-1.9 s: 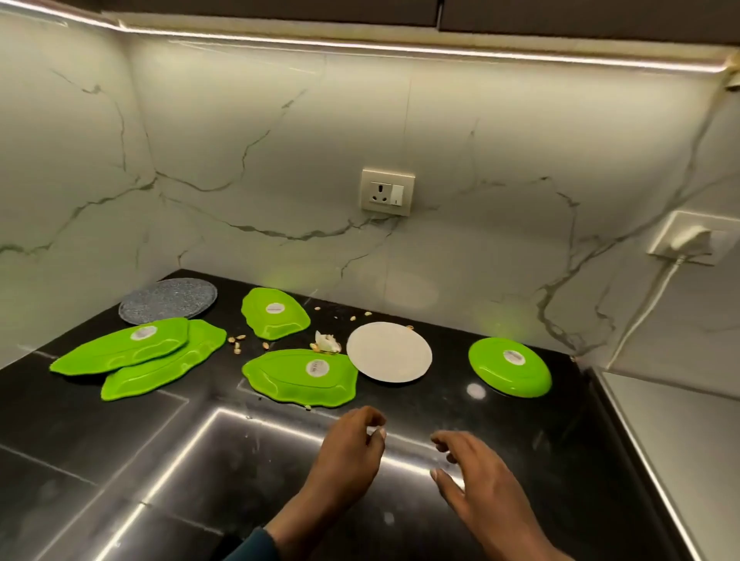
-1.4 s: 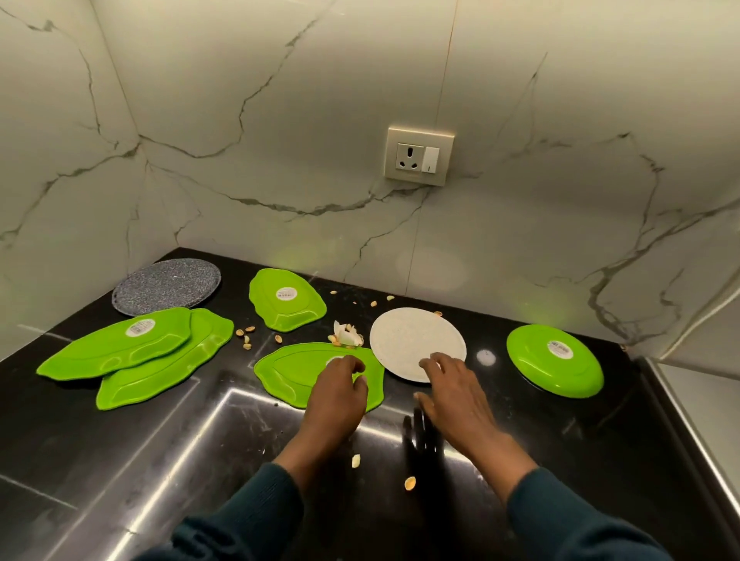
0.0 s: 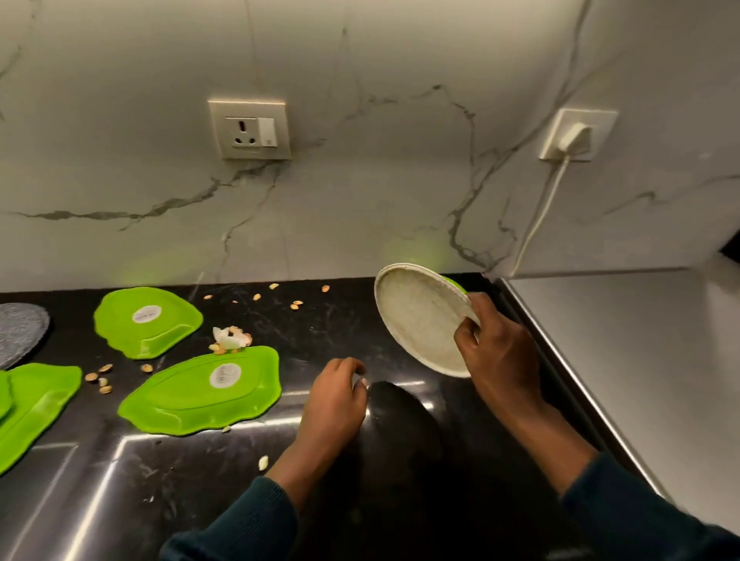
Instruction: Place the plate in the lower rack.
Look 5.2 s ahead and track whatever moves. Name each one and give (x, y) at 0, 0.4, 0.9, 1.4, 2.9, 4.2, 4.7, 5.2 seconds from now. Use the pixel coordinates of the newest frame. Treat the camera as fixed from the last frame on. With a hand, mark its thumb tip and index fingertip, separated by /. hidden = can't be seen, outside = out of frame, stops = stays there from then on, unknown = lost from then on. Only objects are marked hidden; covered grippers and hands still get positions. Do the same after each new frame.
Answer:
white round plate: (427, 319) (619, 405) outside outside outside hidden hidden hidden
left hand: (360, 379)/(364, 370) (500, 432)/(504, 422) outside outside outside outside (621, 519)/(614, 495) (347, 438)/(351, 421)
right hand: (467, 322)/(465, 300) (688, 434)/(700, 422) outside outside outside outside outside/(675, 535) (432, 463)/(424, 426)

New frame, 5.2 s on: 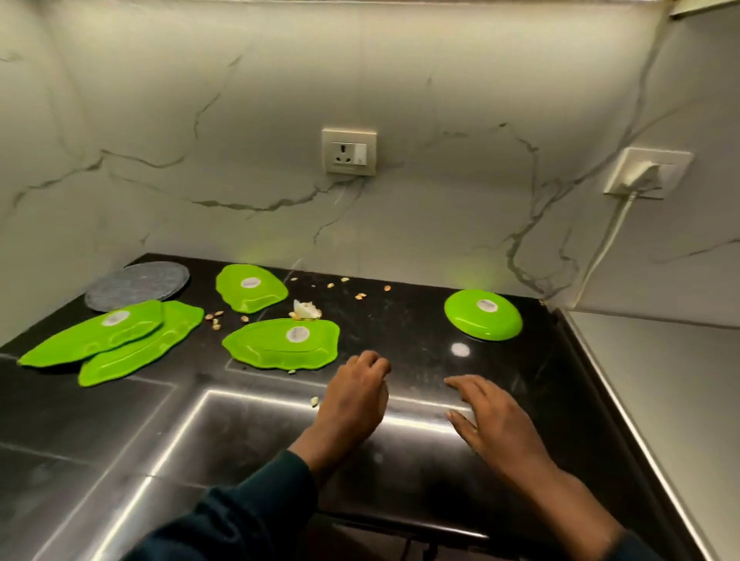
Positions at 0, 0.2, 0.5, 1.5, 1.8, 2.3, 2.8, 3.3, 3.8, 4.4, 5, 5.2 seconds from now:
green leaf-shaped plate: (282, 344) (282, 344) (282, 344) (291, 350) (294, 351) (301, 348) (313, 333) (361, 314) (508, 398) outside outside outside
left hand: (381, 384)/(387, 375) (323, 366)/(325, 359) (274, 353)/(275, 343) (234, 357)/(235, 350) (243, 356)/(241, 347) (237, 355)/(235, 349) (247, 344)/(247, 335) (299, 352)/(302, 340) (442, 419)/(444, 406) outside outside outside
right hand: (447, 418)/(446, 390) (381, 393)/(379, 361) (313, 362)/(309, 330) (290, 375)/(285, 325) (292, 373)/(303, 318) (294, 362)/(303, 308) (312, 319)/(323, 302) (366, 316)/(378, 303) (522, 415)/(545, 401) outside outside outside

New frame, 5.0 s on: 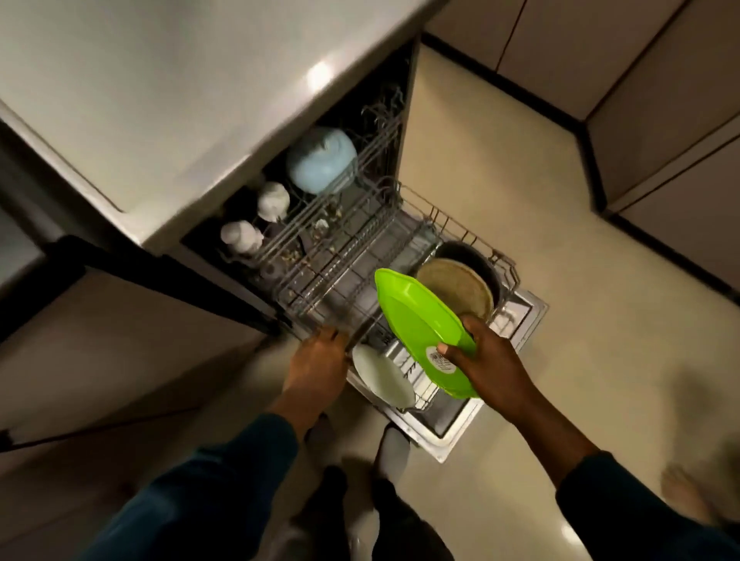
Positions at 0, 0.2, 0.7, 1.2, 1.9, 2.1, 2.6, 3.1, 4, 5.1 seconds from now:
green leaf-shaped plate: (425, 331) (408, 340) (395, 336) stops
left hand: (341, 353)/(348, 333) (342, 354)/(349, 340) (340, 363)/(346, 355) (332, 368)/(340, 365) (315, 368)/(326, 352) (306, 349)/(318, 319) (80, 269)/(99, 249) outside outside outside
right hand: (436, 347)/(447, 328) (418, 350)/(424, 335) (405, 345)/(409, 332) (402, 346)/(404, 339) (402, 355)/(398, 340) (384, 350)/(374, 333) (170, 237)/(147, 214) outside outside outside

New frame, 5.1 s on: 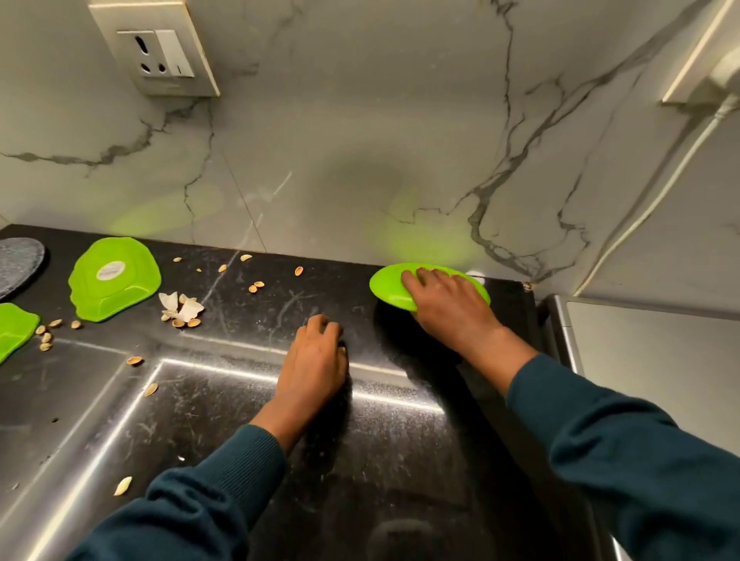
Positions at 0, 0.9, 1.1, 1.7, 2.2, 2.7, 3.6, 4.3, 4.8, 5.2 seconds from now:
small round green plate: (425, 287) (551, 420) outside hidden outside outside outside outside outside hidden
left hand: (341, 343)/(337, 333) (406, 445)/(410, 418) outside/(436, 559) outside outside outside outside outside outside outside
right hand: (413, 301)/(406, 271) (595, 495)/(596, 437) outside unknown

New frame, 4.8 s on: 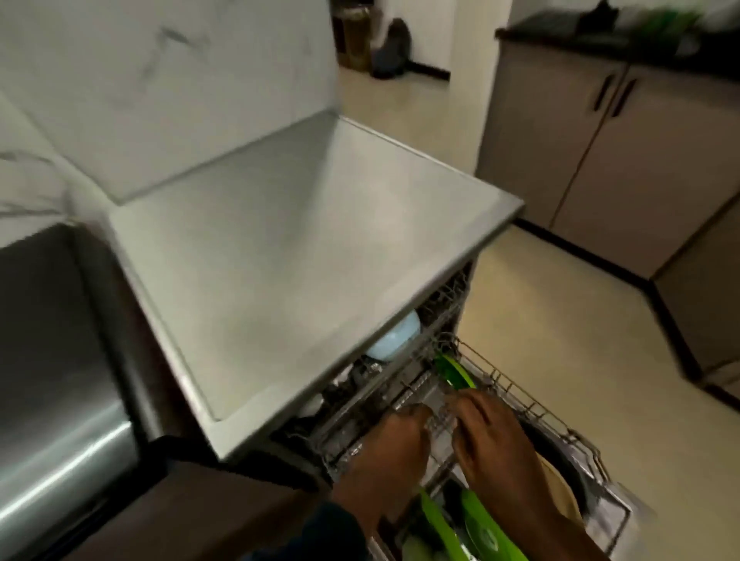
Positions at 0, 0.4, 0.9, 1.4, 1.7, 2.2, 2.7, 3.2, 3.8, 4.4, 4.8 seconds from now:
left hand: (421, 427)/(429, 407) (198, 482)/(229, 448) outside outside outside outside unknown
right hand: (457, 430)/(447, 407) (284, 445)/(248, 416) outside outside outside outside unknown

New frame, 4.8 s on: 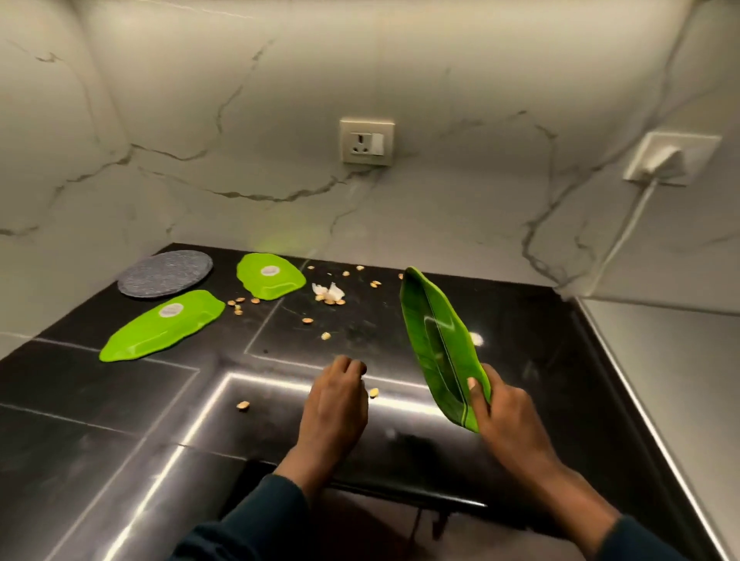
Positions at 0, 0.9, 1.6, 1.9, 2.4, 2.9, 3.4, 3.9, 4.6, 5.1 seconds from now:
green leaf-shaped plate: (444, 348) outside outside outside outside outside outside outside hidden hidden
left hand: (359, 383)/(365, 376) outside outside outside outside outside outside outside (561, 542)/(551, 499) (217, 383)/(213, 365)
right hand: (469, 379)/(466, 370) outside outside outside outside outside outside outside outside (322, 397)/(308, 368)

